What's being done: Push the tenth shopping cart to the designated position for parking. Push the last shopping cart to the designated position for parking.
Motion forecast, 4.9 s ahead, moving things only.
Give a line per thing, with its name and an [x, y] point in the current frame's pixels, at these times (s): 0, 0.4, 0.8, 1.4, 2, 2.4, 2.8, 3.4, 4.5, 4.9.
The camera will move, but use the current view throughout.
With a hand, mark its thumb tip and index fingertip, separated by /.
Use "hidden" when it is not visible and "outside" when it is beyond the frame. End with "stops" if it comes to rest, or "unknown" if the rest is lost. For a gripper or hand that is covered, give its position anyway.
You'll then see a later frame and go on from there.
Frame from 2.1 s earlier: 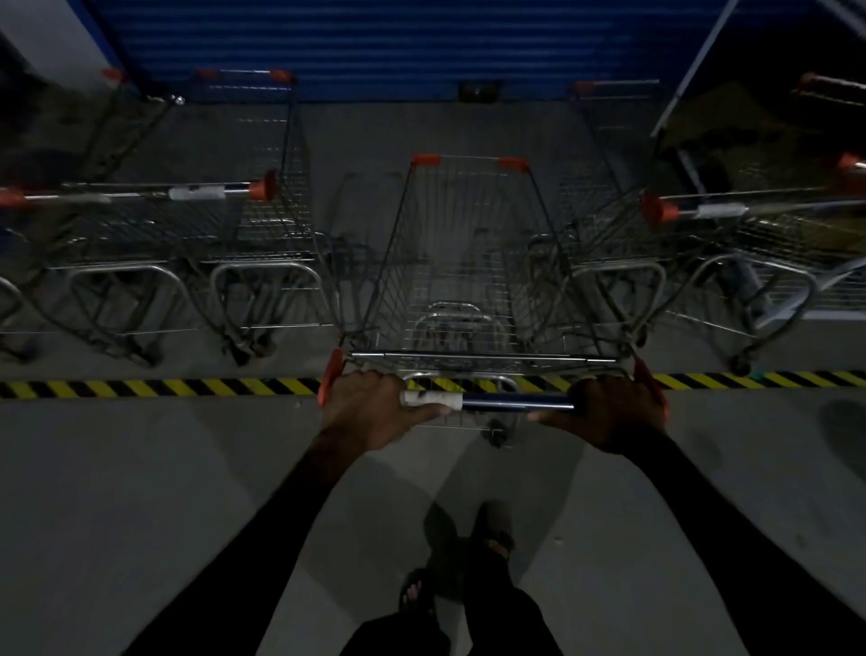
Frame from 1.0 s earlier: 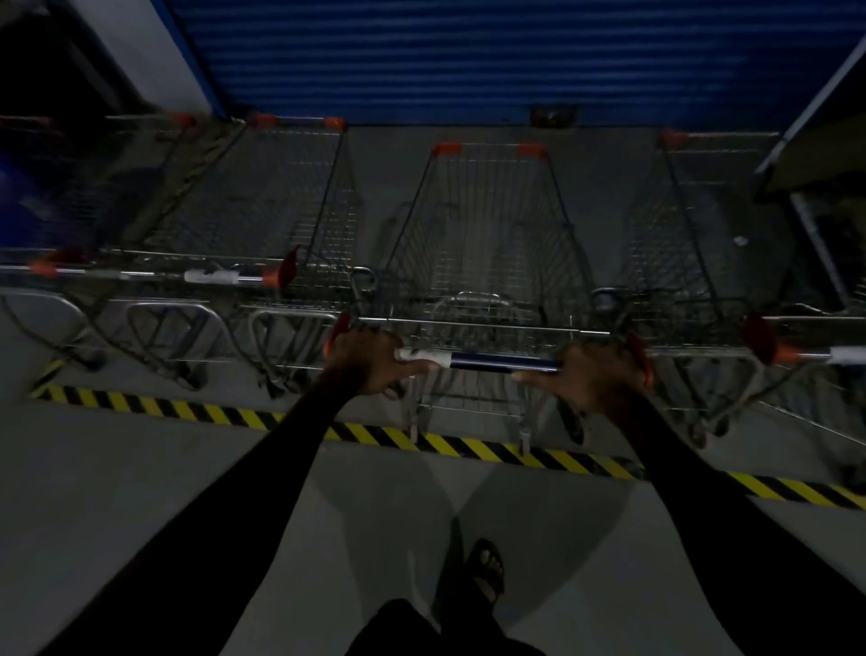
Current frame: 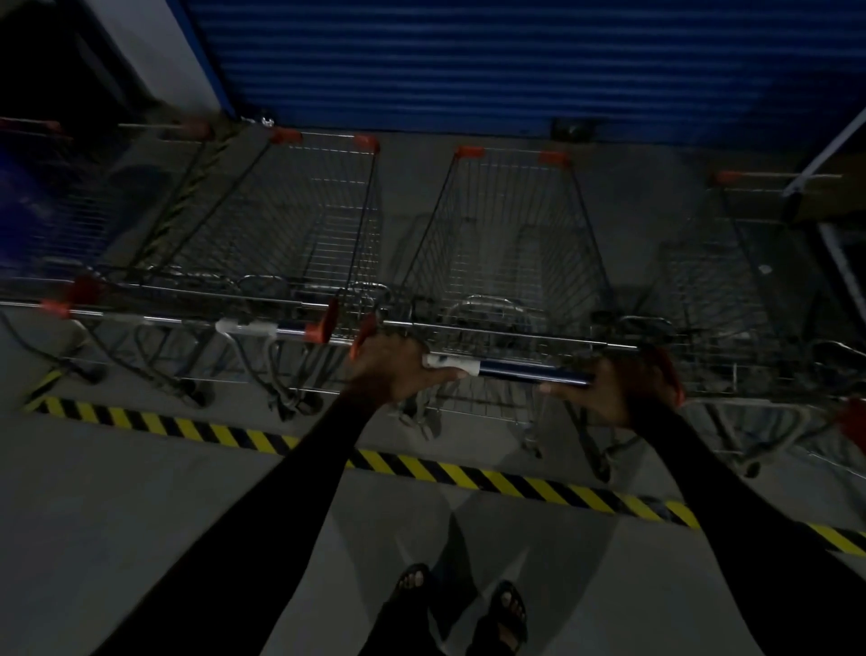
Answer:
wire shopping cart with taped handle and one red front corner: [758, 295] [758, 295] [758, 295] [758, 295] [758, 295] [758, 295] [758, 295] [758, 295] [812, 333] [839, 401]
left hand: [462, 373]/[403, 377] [463, 372]/[406, 376] [466, 370]/[431, 364] [489, 396]/[483, 374] [674, 558]/[668, 524] outside outside outside outside outside
right hand: [544, 381]/[580, 394] [551, 385]/[595, 403] [547, 388]/[573, 380] [597, 396]/[613, 372] [782, 648]/[809, 636] outside outside outside outside outside

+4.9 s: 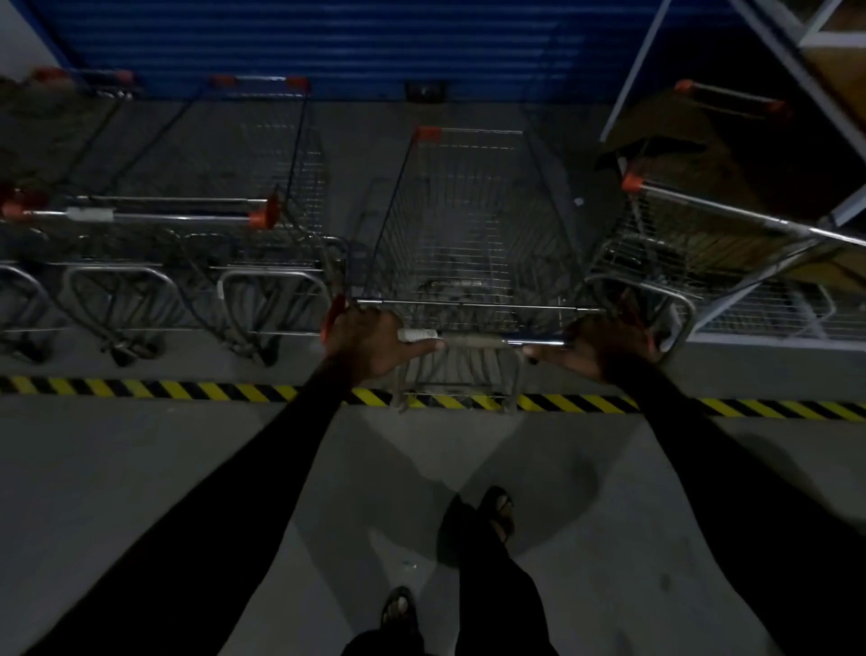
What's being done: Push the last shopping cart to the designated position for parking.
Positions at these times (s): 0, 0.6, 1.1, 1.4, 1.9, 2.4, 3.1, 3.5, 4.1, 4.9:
wire shopping cart with taped handle and one red front corner: [471, 243] [453, 294] [442, 244] [436, 201] [435, 182] [415, 179] [412, 175] stops
left hand: [441, 339]/[392, 351] [390, 446]/[340, 446] [390, 343]/[329, 360] [392, 264]/[351, 290] [386, 226]/[346, 247] [361, 217]/[327, 238] [364, 215]/[344, 221] [374, 223]/[374, 219] [477, 304]/[472, 305] [673, 338]/[663, 330]
right hand: [525, 349]/[563, 357] [490, 462]/[558, 464] [472, 352]/[528, 358] [459, 275]/[515, 297] [451, 222]/[484, 245] [431, 228]/[479, 244] [430, 221]/[458, 232] [460, 212]/[475, 205] [531, 331]/[552, 328] [751, 387]/[768, 387]

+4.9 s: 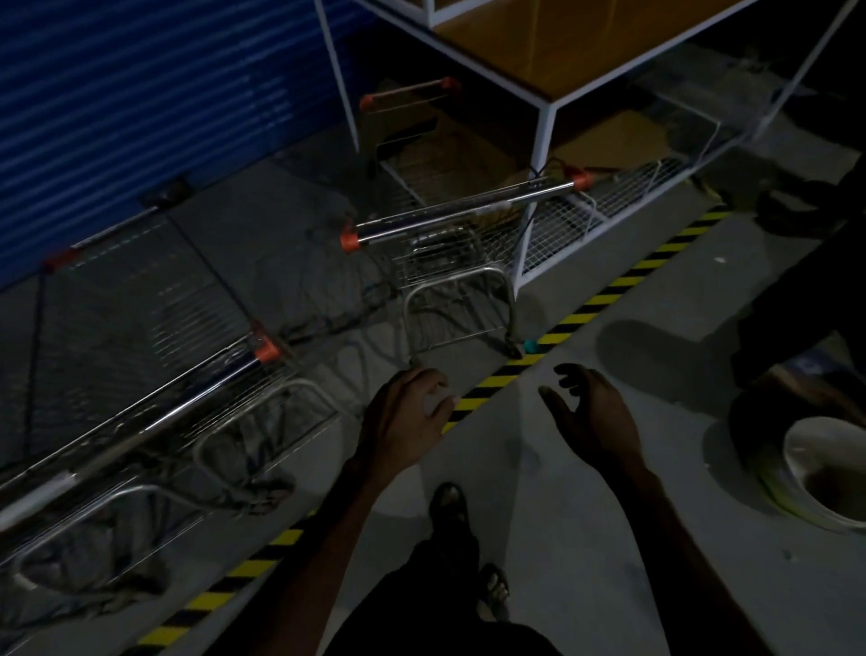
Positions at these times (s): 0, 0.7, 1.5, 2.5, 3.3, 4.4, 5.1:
wire shopping cart with chrome handle and red corners: [440, 189] [438, 185] [434, 194] [469, 293] [404, 227] [356, 209] [355, 199]
left hand: [453, 392]/[445, 385] [435, 211]/[417, 213] [499, 236]/[448, 272] [575, 424]/[504, 446] [455, 304]/[408, 339] [393, 286]/[354, 319] [390, 283]/[356, 286]
right hand: [539, 387]/[554, 371] [509, 194]/[526, 192] [551, 213]/[584, 209] [635, 373]/[659, 353] [510, 269]/[535, 257] [445, 242]/[466, 242] [445, 239]/[459, 239]

